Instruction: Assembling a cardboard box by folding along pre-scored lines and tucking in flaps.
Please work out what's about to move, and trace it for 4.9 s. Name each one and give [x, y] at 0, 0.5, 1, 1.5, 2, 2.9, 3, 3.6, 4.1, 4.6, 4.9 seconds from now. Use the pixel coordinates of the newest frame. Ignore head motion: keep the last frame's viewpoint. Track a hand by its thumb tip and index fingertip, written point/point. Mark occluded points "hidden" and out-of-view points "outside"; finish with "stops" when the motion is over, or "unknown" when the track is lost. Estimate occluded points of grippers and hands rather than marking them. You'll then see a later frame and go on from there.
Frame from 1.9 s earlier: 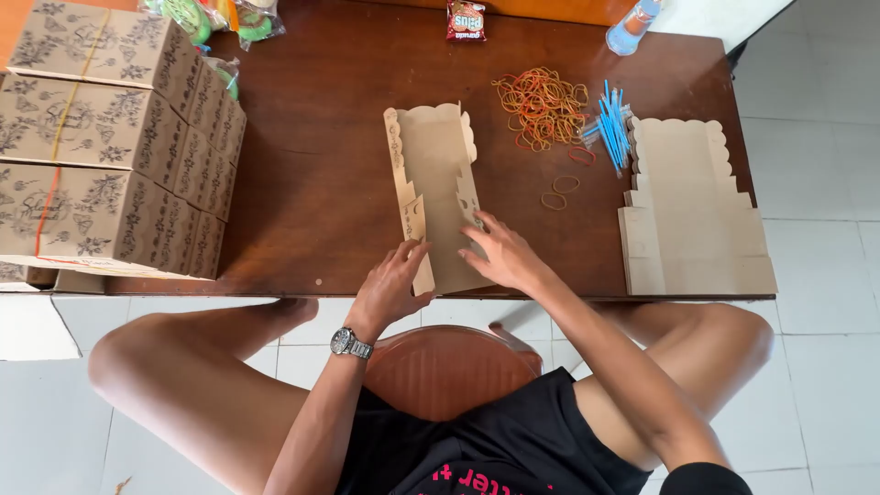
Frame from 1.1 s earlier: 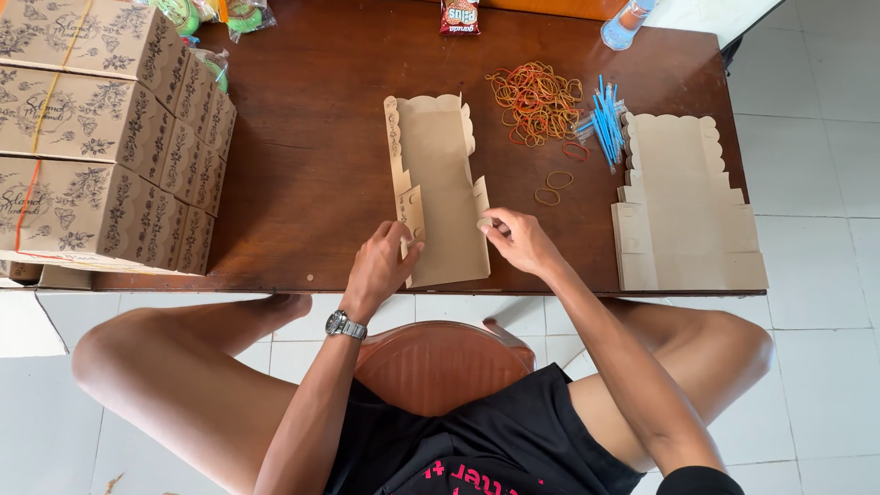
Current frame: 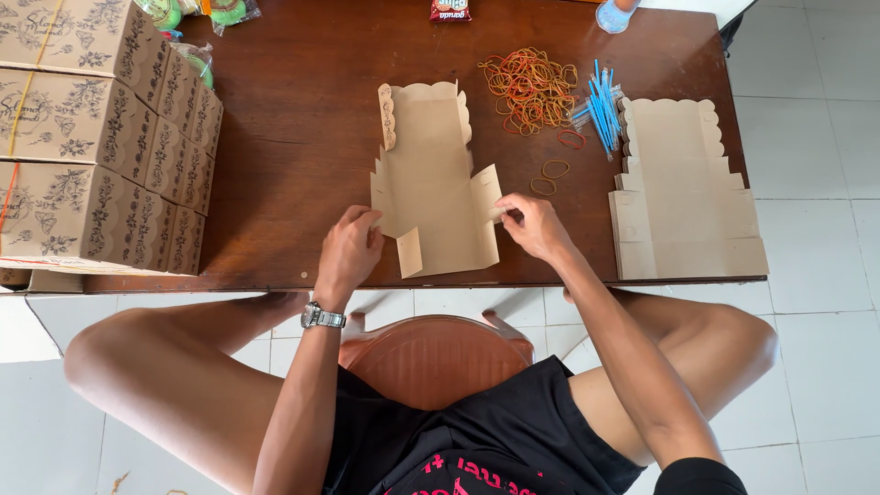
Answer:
brown scalloped cardboard box blank: [435, 180] [432, 179] [432, 179] [428, 175] [432, 173] [439, 183] [442, 187] [451, 192] stops
left hand: [375, 232]/[379, 217] [406, 279]/[382, 223] [414, 251]/[387, 225] [391, 219]/[379, 236] [404, 238]/[391, 238] [402, 243]/[401, 239] [406, 248]/[405, 244] [403, 248]/[397, 246] [406, 253]/[401, 248] [410, 254]/[403, 249] [413, 253]/[406, 250]
right hand: [503, 218]/[496, 208] [486, 262]/[492, 212] [481, 253]/[496, 213] [481, 231]/[491, 222] [485, 218]/[491, 217] [495, 236]/[494, 234] [497, 241]/[495, 239] [497, 253]/[503, 251] [498, 247]/[504, 244] [499, 242]/[505, 243] [485, 210]/[508, 218]

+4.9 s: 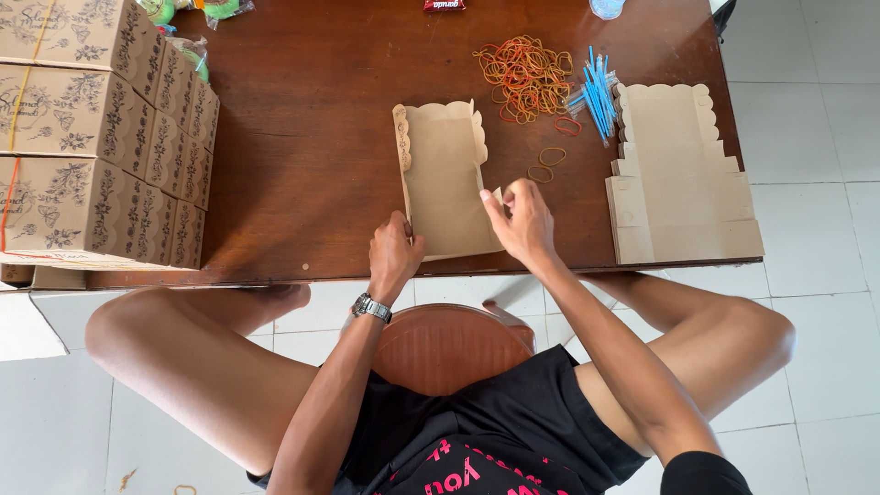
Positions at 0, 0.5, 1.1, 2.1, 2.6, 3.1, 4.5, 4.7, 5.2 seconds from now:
right hand: [484, 196]/[507, 204] [425, 236]/[431, 235] [427, 229]/[427, 234] [433, 230]/[429, 226] [431, 230]/[429, 225] [425, 240]/[425, 227] stops

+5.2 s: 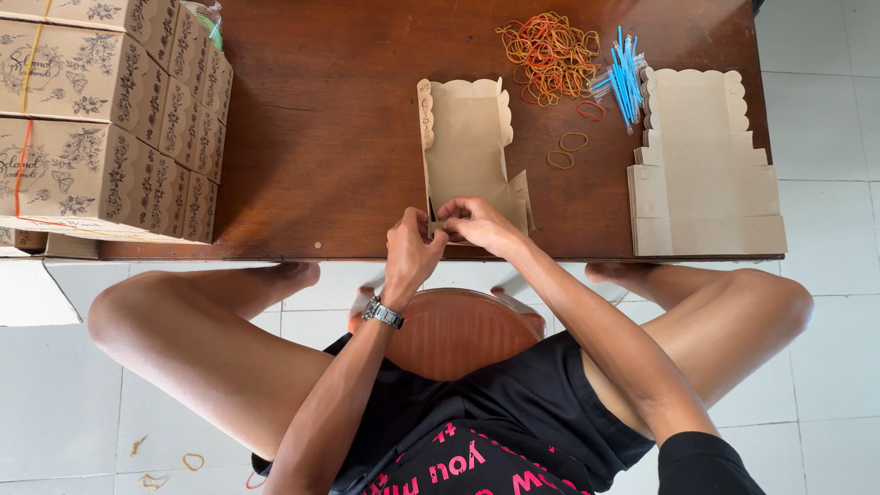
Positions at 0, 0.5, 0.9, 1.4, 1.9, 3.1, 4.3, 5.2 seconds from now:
left hand: [439, 234]/[428, 226] [436, 233]/[428, 224] [436, 228]/[428, 222] [436, 230]/[429, 223] [437, 230]/[430, 224] [431, 234]/[432, 219] [459, 220]/[459, 212] [529, 225]/[523, 208]
right hand: [444, 225]/[437, 215] [447, 225]/[438, 217] [446, 223]/[436, 217] [446, 224]/[436, 221] [447, 226]/[437, 220] [444, 228]/[435, 217] [549, 175]/[550, 162] [542, 216]/[532, 222]

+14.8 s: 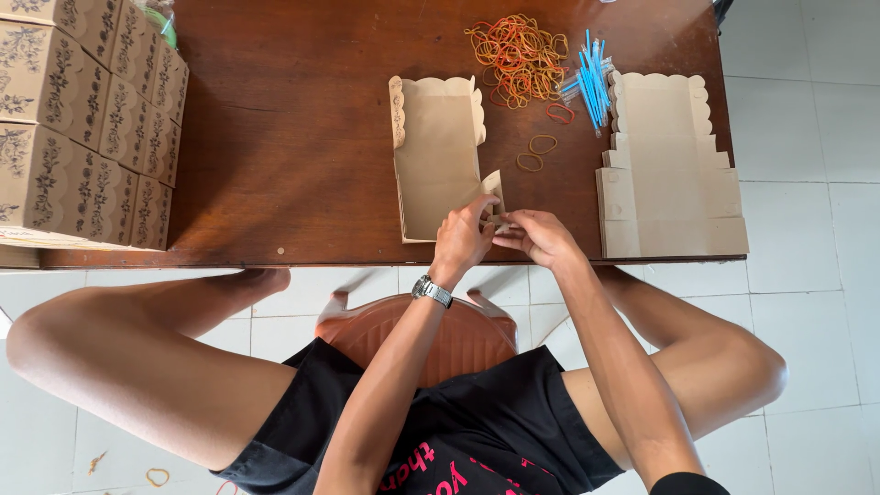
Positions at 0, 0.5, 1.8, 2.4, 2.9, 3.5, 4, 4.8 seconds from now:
brown scalloped cardboard box blank: [440, 161] [440, 160] [436, 159] [429, 160] [428, 161] [427, 161] [427, 162] [425, 170]
left hand: [490, 227]/[499, 203] [492, 227]/[500, 203] [493, 215]/[487, 214] [495, 219]/[489, 213] [491, 222]/[487, 213] [485, 225]/[486, 214] [482, 222]/[484, 212] [399, 211]/[380, 193]
right hand: [505, 215]/[500, 216] [501, 217]/[500, 219] [499, 213]/[498, 219] [499, 211]/[498, 216] [490, 223]/[496, 218] [492, 221]/[495, 220] [494, 218]/[499, 222] [472, 214]/[487, 188]

